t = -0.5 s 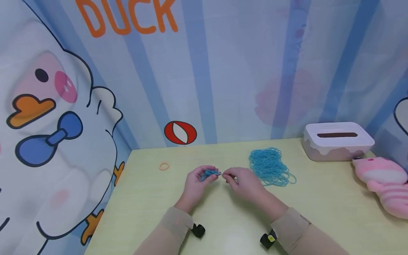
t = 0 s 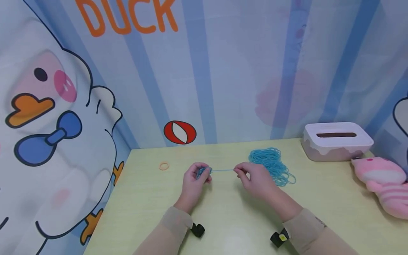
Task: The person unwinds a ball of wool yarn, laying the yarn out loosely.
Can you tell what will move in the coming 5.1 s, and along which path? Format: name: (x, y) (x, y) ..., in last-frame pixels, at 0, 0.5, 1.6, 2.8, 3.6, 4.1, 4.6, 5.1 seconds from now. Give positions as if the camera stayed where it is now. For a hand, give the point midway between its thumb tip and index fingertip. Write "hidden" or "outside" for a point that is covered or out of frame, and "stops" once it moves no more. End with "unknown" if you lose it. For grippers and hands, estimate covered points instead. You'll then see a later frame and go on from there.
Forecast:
turquoise wool yarn: (268, 164) (259, 164) (268, 161) (269, 165) (264, 167) (266, 168) (269, 160) (267, 167)
left hand: (209, 165) (207, 164) (216, 169) (216, 170) (210, 168) (209, 165) (212, 167) (212, 168)
right hand: (232, 168) (254, 160) (240, 168) (229, 167) (268, 157) (276, 172) (241, 166) (220, 172)

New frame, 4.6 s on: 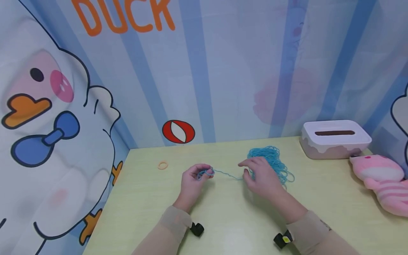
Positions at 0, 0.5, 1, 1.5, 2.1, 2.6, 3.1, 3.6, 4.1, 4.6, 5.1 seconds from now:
turquoise wool yarn: (267, 159) (265, 166) (266, 159) (258, 164) (264, 166) (264, 166) (266, 166) (268, 162) (258, 165) (262, 166) (263, 166)
left hand: (211, 166) (211, 167) (208, 164) (208, 163) (205, 162) (206, 162) (207, 163) (204, 162) stops
right hand: (240, 165) (219, 171) (236, 163) (257, 157) (276, 160) (275, 171) (223, 168) (232, 163) (255, 158) (265, 159) (270, 160)

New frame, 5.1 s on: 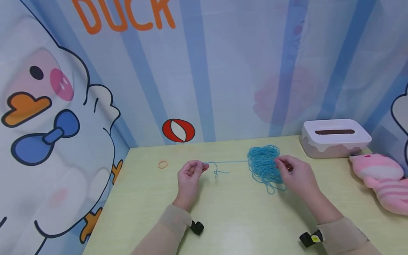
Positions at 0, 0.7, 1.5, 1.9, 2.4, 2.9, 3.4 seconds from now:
turquoise wool yarn: (263, 165) (263, 164) (267, 164) (270, 162) (270, 159) (257, 162) (263, 165)
left hand: (203, 160) (209, 163) (209, 163) (210, 167) (206, 167) (204, 168) (207, 164)
right hand: (270, 159) (262, 169) (223, 168) (230, 160) (237, 160) (255, 158) (270, 158)

